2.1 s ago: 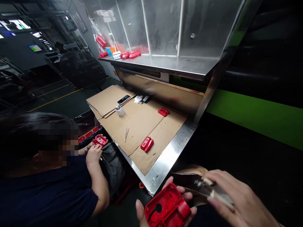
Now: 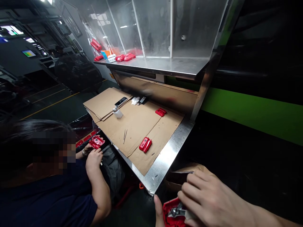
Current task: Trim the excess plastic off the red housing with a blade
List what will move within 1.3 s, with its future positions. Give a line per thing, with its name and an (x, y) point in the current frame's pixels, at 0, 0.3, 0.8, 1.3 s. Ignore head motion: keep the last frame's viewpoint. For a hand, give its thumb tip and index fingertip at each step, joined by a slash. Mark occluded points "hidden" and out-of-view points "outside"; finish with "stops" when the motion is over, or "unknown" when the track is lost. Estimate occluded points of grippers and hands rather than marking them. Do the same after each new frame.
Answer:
red plastic housing: (174, 214) (176, 193) (179, 190) (175, 189)
cutting nippers with cream handles: (182, 213) (181, 210) (186, 204) (192, 200)
left hand: (116, 150)/(121, 152) (101, 141)/(100, 143) (98, 140)/(99, 144) (101, 145)/(98, 147)
right hand: (179, 210)/(183, 201) (176, 216)/(185, 209) (180, 209)/(183, 206) (184, 186)/(187, 188)

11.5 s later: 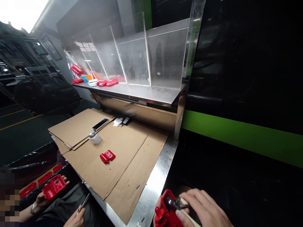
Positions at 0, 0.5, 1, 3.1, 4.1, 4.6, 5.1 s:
red plastic housing: (167, 211) (167, 211) (165, 211) outside outside outside outside
cutting nippers with cream handles: hidden hidden (184, 205) (228, 205) outside outside hidden
left hand: (75, 210)/(78, 211) (101, 183)/(100, 185) (81, 182)/(95, 189) (67, 192)/(66, 189) (154, 213)/(175, 201) outside outside/(182, 226)

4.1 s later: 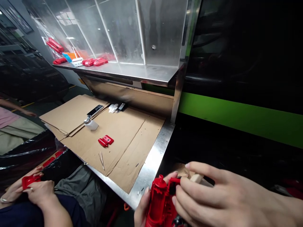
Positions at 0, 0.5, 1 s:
red plastic housing: (162, 202) (164, 210) (165, 215)
cutting nippers with cream handles: (189, 195) (191, 203) hidden
left hand: (149, 184)/(169, 174) (154, 195)/(168, 194) (155, 196)/(174, 192)
right hand: (201, 211)/(174, 203) outside unknown

